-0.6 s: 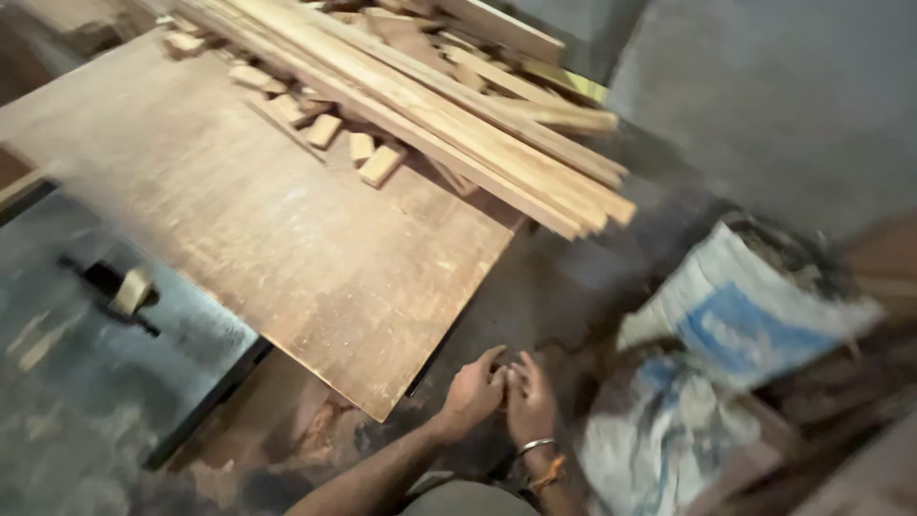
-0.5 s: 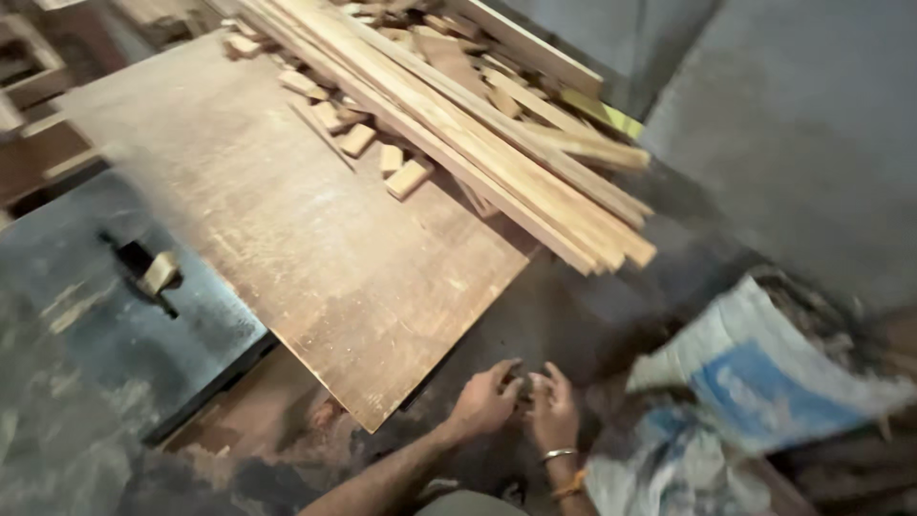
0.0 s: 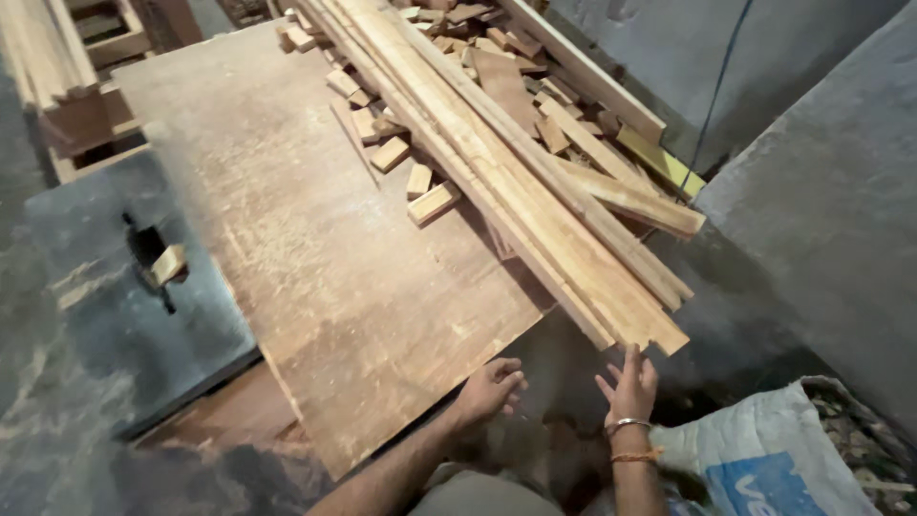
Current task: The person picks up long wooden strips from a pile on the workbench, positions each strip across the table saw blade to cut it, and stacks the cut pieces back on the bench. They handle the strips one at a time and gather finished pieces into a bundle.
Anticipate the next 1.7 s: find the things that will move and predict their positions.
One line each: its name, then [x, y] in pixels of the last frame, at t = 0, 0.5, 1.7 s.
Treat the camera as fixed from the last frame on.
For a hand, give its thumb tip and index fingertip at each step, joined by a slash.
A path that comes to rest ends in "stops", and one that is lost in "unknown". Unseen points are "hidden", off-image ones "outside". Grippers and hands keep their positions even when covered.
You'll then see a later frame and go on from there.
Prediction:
bundle of long wooden strips: [449, 168] [480, 187] [406, 202]
single long wooden strip: [464, 162] [499, 183] [456, 180]
left hand: [519, 371]/[521, 361] [572, 311]/[573, 320] [465, 347]/[483, 353]
right hand: [635, 347]/[632, 347] [626, 329]/[609, 324] [550, 365]/[562, 353]

